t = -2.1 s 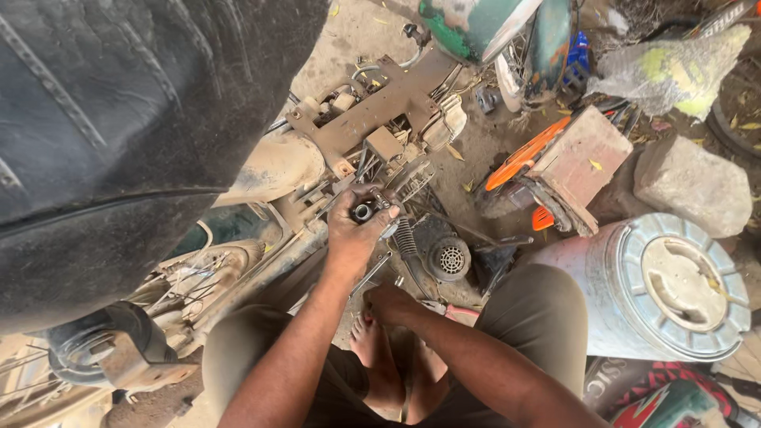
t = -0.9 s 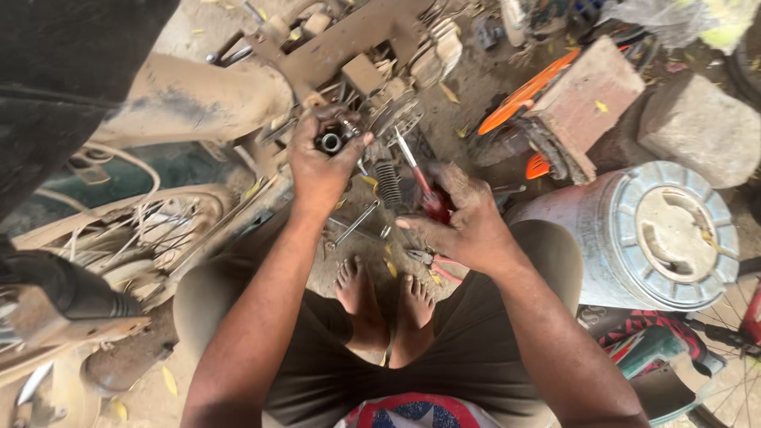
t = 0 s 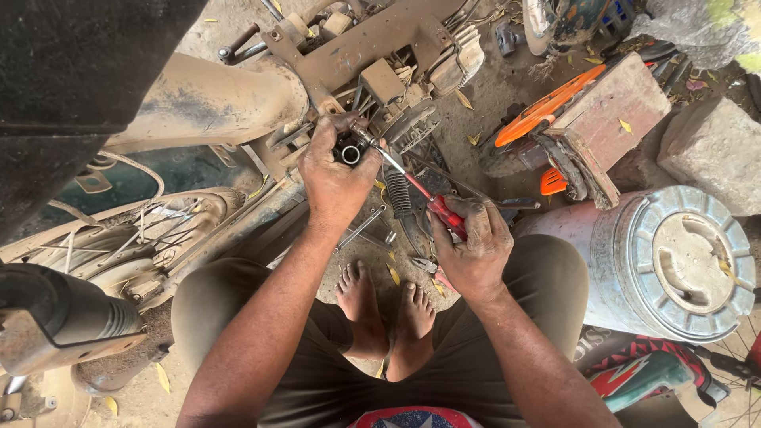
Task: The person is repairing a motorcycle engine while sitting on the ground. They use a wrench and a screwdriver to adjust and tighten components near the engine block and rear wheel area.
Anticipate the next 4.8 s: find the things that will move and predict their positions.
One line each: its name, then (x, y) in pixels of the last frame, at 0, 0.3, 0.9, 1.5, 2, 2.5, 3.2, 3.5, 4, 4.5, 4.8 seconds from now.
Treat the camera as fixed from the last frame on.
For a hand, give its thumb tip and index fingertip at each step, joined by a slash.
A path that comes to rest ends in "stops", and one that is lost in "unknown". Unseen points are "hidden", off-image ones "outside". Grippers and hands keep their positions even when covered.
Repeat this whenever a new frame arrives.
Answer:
red-handled screwdriver: (423, 193) (418, 190) (426, 207) (422, 196) (420, 192) (423, 198) (420, 203) (420, 205) (425, 204) (422, 203) (432, 210)
metal carburetor: (353, 147) (354, 150) (375, 157) (375, 155) (373, 155) (379, 157) (381, 156) (383, 158) (398, 152) (397, 149) (400, 161)
left hand: (377, 146)/(360, 121) (374, 151)/(361, 126) (391, 159)/(379, 129) (389, 160)/(373, 129) (387, 163)/(371, 129) (389, 163)/(379, 132) (390, 167)/(373, 126) (395, 168)/(384, 130) (399, 171)/(391, 121) (397, 167)/(390, 118) (405, 179)/(392, 127)
right hand: (433, 211)/(451, 203) (434, 212)/(452, 204) (434, 224)/(437, 211) (431, 223)/(436, 205) (429, 223)/(435, 205) (431, 222)/(435, 203) (429, 220)/(440, 209) (428, 222)/(432, 221) (440, 211)/(438, 212) (442, 211)/(444, 200) (446, 212)/(442, 207)

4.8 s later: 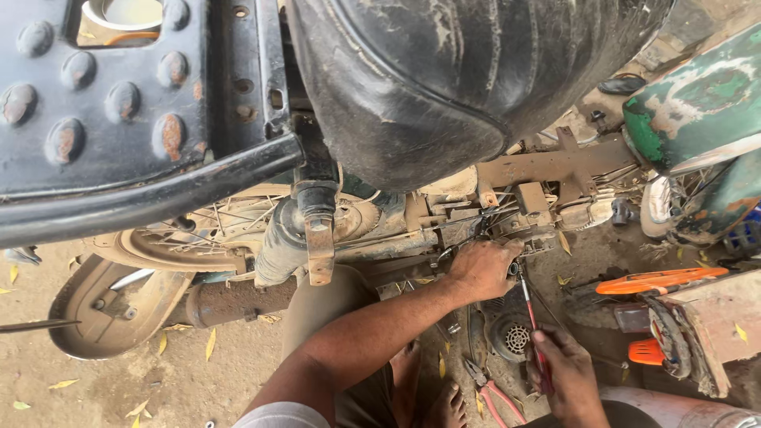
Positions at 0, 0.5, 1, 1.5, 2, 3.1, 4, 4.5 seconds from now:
red-handled screwdriver: (533, 321) (533, 320) (528, 312) (529, 320) (668, 345) outside stops
metal carburetor: (514, 267) (517, 271) (514, 269) (512, 270) (515, 269) (528, 316) (530, 314) (554, 319)
left hand: (512, 284)/(519, 239) (514, 283)/(518, 247) (508, 284)/(508, 246) (503, 281)/(507, 246) (506, 240)/(509, 248) (525, 273)/(530, 282) (507, 278)/(527, 306) (507, 301)/(511, 317)
right hand: (536, 332)/(532, 327) (535, 333)/(535, 339) (526, 334)/(531, 331) (525, 334)/(535, 339) (637, 373)/(656, 376) (542, 333)/(587, 306) (536, 308)/(529, 296) (566, 305)/(548, 302)

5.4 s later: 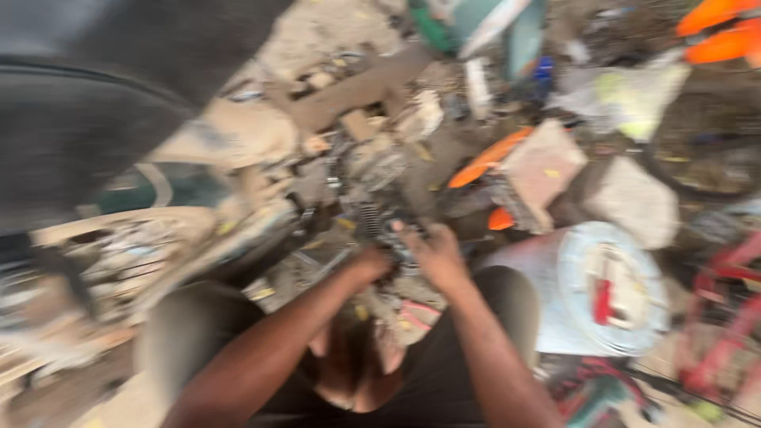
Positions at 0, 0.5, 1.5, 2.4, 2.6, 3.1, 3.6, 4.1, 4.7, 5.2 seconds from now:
metal carburetor: (402, 241) (456, 216) hidden (629, 308) (645, 313) stops
black throttle cable with metal cap: (334, 186) (334, 186) (334, 186) (334, 186) (334, 186) (334, 186) (334, 186) (331, 178) (327, 167) (330, 175)
small throttle slide with spring: hidden hidden hidden (376, 247) (361, 240) (322, 225) hidden hidden (321, 189) (325, 191)
left hand: (397, 258)/(400, 254) (401, 251)/(396, 250) (391, 276)/(390, 254) (381, 249)/(378, 241) (379, 251)/(369, 240) (342, 229)/(333, 221) (351, 224)/(340, 211) (336, 193)/(316, 187) (346, 190)/(314, 180) (346, 198)/(316, 174)
right hand: (402, 226)/(405, 231) (488, 208)/(462, 203) (634, 316)/(626, 317) (642, 291)/(636, 293) (588, 245)/(593, 234) (426, 204)/(428, 200) (427, 202)/(431, 197) (443, 185)/(445, 177) (335, 151)/(354, 153) (338, 185)/(340, 163)

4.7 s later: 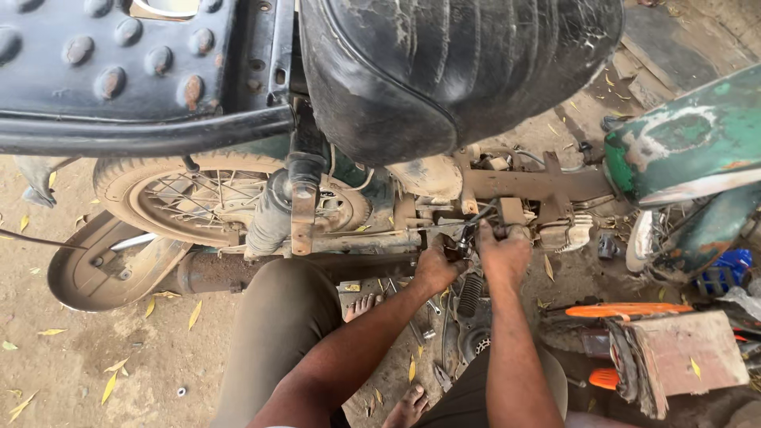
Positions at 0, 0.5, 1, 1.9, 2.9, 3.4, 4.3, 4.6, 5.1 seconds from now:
black throttle cable with metal cap: (466, 234) (466, 241) (470, 251) (482, 260) (486, 268) (488, 272) (495, 268) (499, 267) (507, 268)
small throttle slide with spring: (451, 248) (453, 251) (455, 254) (468, 262) hidden hidden hidden hidden hidden
left hand: (470, 260)/(448, 238) (466, 267)/(453, 235) (461, 265)/(460, 234) (473, 269)/(482, 248) (477, 276)/(485, 250) (478, 277)/(485, 254) (485, 279)/(490, 256) (484, 277)/(488, 256) (483, 269)/(493, 257)
right hand: (479, 226)/(494, 236) (466, 253)/(477, 237) (470, 266)/(473, 247) (482, 277)/(481, 270) (483, 286)/(487, 272) (484, 287)/(487, 271) (495, 285)/(497, 275) (496, 280)/(501, 272) (497, 272)/(504, 264)

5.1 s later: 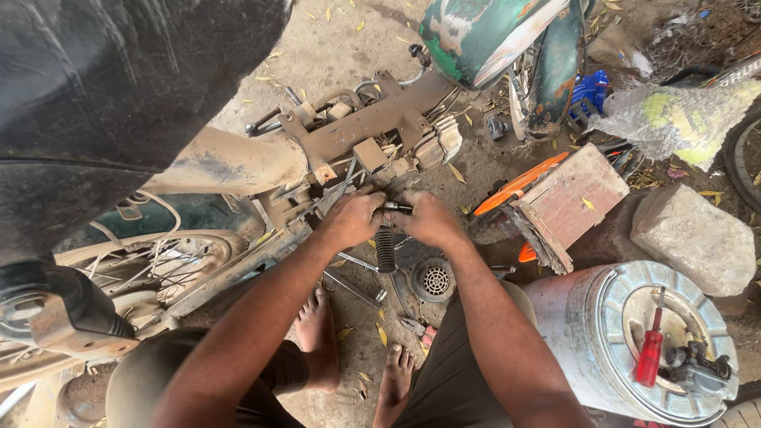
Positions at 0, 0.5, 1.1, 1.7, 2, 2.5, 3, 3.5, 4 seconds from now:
black throttle cable with metal cap: (394, 206) (392, 196) (391, 211) (390, 210) (388, 208) (389, 209) (388, 213) (371, 214) (353, 209)
left hand: (379, 216)/(383, 199) (395, 208)/(388, 185) (384, 215)/(380, 193) (382, 221)/(385, 188) (385, 215)/(380, 183) (385, 218)/(380, 190) (379, 227)/(382, 196) (370, 221)/(379, 207) (331, 199)/(345, 195)
right hand: (389, 214)/(393, 201) (395, 180)/(403, 190) (393, 191)/(396, 198) (391, 215)/(392, 210) (392, 215)/(395, 208) (395, 212)/(397, 205) (392, 214)/(394, 208) (449, 174)/(426, 168) (553, 172)/(468, 138)

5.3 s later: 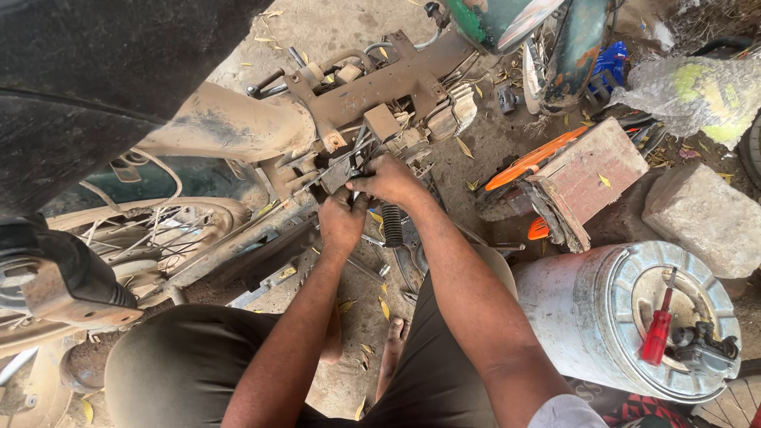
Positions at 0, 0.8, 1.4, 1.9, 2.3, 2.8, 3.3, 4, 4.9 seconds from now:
black throttle cable with metal cap: (356, 171) (366, 173) (365, 183) (366, 182) (370, 185) (370, 185) (369, 184) (368, 182) (366, 177)
small throttle slide with spring: (353, 196) (364, 194) (364, 200) hidden hidden hidden hidden (369, 204) (369, 201)
left hand: (366, 194)/(357, 194) (369, 196)/(359, 192) (373, 199)/(371, 201) (374, 201)/(365, 190) (373, 204)/(370, 202) (369, 210)/(368, 214) (371, 210)/(370, 212) (372, 208)/(369, 213) (370, 207)/(368, 207)
right hand: (349, 189)/(357, 185) (364, 183)/(370, 182) (364, 182)/(369, 179) (361, 197)/(371, 183) (368, 200)/(373, 187) (367, 200)/(372, 196) (366, 196)/(372, 197) (353, 191)/(360, 191) (353, 185)/(360, 189)

